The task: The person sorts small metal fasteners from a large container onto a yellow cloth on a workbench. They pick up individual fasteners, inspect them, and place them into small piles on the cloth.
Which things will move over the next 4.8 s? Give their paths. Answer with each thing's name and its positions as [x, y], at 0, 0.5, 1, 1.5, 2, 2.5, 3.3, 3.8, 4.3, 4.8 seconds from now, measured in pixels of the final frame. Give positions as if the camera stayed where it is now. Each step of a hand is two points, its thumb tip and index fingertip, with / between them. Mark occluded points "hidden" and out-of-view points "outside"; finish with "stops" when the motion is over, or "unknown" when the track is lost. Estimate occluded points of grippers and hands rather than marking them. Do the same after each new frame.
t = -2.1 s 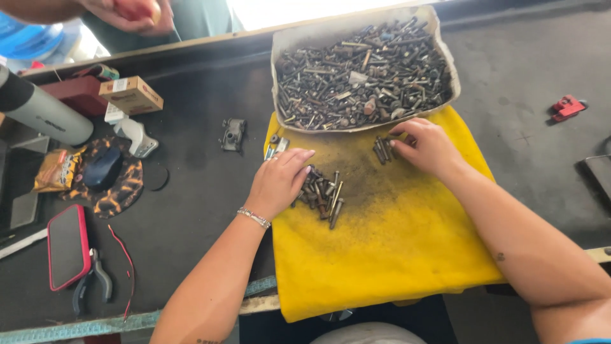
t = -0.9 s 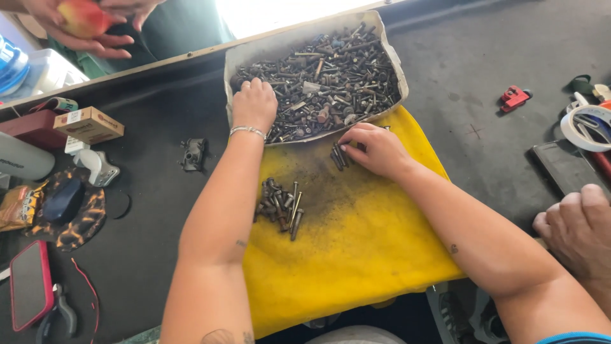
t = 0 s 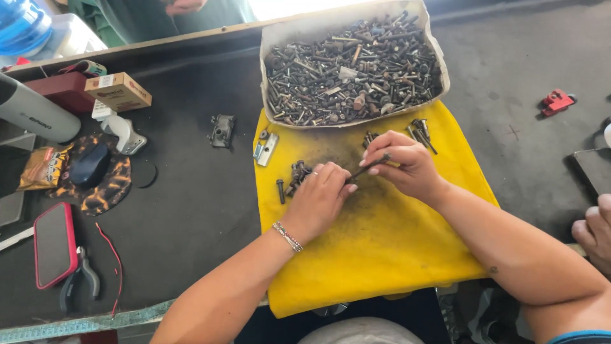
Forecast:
long dark bolt: [368, 167] [367, 166] [343, 184] hidden hidden hidden hidden hidden hidden hidden
small steel bolt: hidden [313, 154] [303, 146] [309, 150] hidden hidden hidden hidden hidden hidden
left hand: [353, 187]/[347, 180] [316, 158]/[310, 154] [305, 150]/[301, 148] [304, 144]/[314, 147] [319, 171]/[316, 170] [320, 192]/[318, 183] [310, 162]/[304, 155] [123, 122]/[122, 146] [291, 124]/[282, 114] [295, 72]/[305, 72]
right hand: [364, 170]/[362, 162] [361, 172]/[372, 167] [341, 196]/[349, 199] [345, 199]/[339, 187] [348, 187]/[345, 176] [351, 182]/[348, 175] [351, 192]/[346, 186] [354, 191]/[345, 185] [346, 192]/[344, 187] [351, 188]/[346, 185]

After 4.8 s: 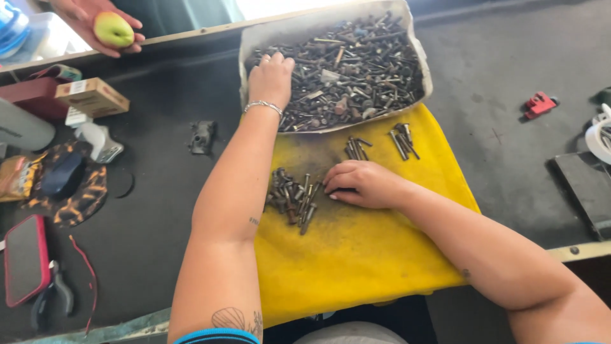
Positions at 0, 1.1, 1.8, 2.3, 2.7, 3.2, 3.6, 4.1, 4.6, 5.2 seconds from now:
long thin steel bolt: hidden [314, 143] [333, 192] [307, 209] [316, 194] stops
left hand: [277, 75]/[287, 74] [293, 134]/[295, 130] [266, 124]/[271, 122] [272, 128]/[270, 126] [270, 128]/[267, 125] [277, 136]/[269, 121] [272, 133]/[263, 121] [270, 133]/[263, 131] [282, 116]/[267, 105] [269, 100]/[271, 106]
right hand: [332, 196]/[327, 193] [329, 181]/[325, 161] [326, 209]/[331, 201] [318, 222]/[307, 202] [324, 202]/[314, 178] [334, 178]/[326, 170] [332, 181]/[325, 175] stops

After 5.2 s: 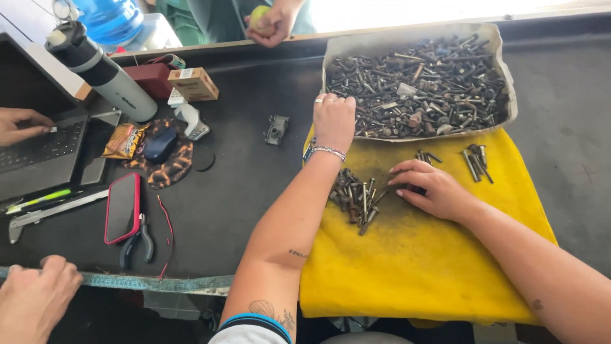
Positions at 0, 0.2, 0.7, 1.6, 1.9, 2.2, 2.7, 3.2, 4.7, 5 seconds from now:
brownish slim bolt: hidden hidden [406, 170] [398, 183] [373, 166] [362, 159] [367, 185] hidden hidden hidden
left hand: [346, 105]/[347, 111] [348, 105]/[349, 107] [406, 171]/[408, 167] [393, 186]/[396, 176] [366, 159]/[371, 152] [360, 151]/[364, 145] [365, 189]/[367, 177] [352, 165]/[351, 158] [342, 101]/[336, 97] [400, 137]/[396, 136]
right hand: [397, 192]/[392, 183] [397, 193]/[391, 183] [420, 165]/[409, 189] [414, 178]/[404, 204] [435, 159]/[411, 183] [446, 154]/[419, 176] [440, 158]/[416, 178] [409, 192]/[405, 198] [403, 193]/[401, 198] [434, 152]/[433, 136]

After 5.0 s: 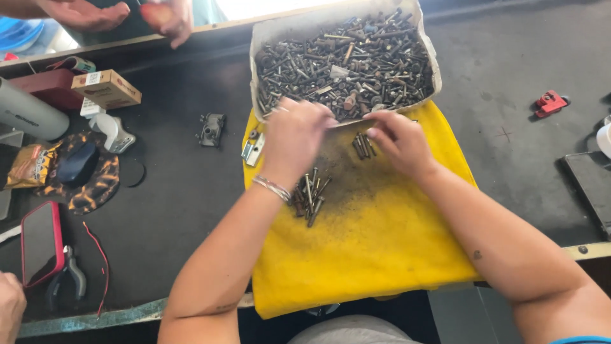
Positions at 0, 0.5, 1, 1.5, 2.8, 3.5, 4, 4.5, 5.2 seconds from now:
long steel bolt: [348, 122] [356, 147] [418, 130] hidden hidden hidden hidden hidden hidden
left hand: [333, 121]/[328, 120] [359, 140]/[358, 139] [332, 120]/[329, 108] [321, 119]/[318, 107] [347, 108]/[347, 94] [361, 82]/[353, 73] [295, 189]/[293, 173] [353, 111]/[352, 98] [375, 94]/[371, 74]
right hand: [369, 131]/[367, 115] [353, 162]/[356, 160] [411, 135]/[426, 138] [373, 158]/[381, 153] [352, 175]/[361, 170] stops

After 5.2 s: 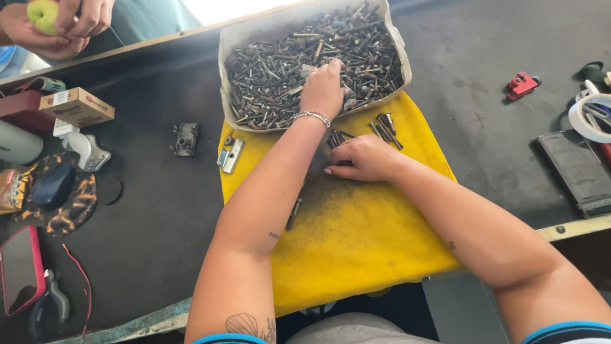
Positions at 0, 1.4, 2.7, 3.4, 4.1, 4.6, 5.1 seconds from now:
left hand: [347, 90]/[340, 71] [355, 119]/[355, 109] [273, 150]/[264, 129] [261, 113]/[259, 107] [257, 93]/[252, 97] [257, 169]/[258, 159] [251, 106]/[246, 101]

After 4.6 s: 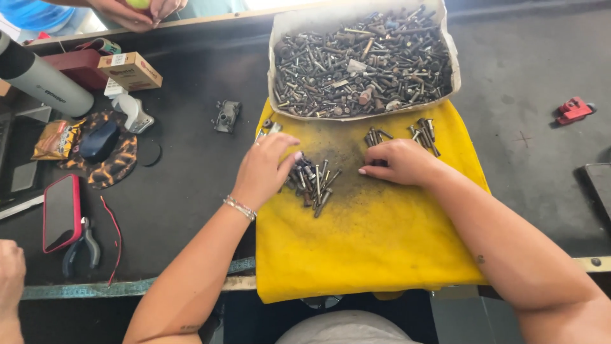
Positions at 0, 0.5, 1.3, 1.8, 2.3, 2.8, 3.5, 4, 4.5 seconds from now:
short metal bolt: hidden hidden [353, 151] [359, 160] [363, 163] [361, 164] [305, 157] hidden hidden
left hand: [295, 155]/[298, 145] [295, 94]/[290, 89] [347, 147]/[352, 140] [356, 166]/[356, 149] [356, 166]/[358, 158] [359, 168]/[358, 160] [304, 161]/[300, 151] [299, 149]/[298, 138] [293, 142]/[292, 132]
right hand: [363, 171]/[369, 166] [363, 171]/[371, 165] [357, 170]/[356, 158] [370, 151]/[358, 168] [370, 156]/[362, 170] [370, 156]/[360, 164] [378, 140]/[359, 152] [376, 146]/[360, 153] [363, 173]/[356, 168]

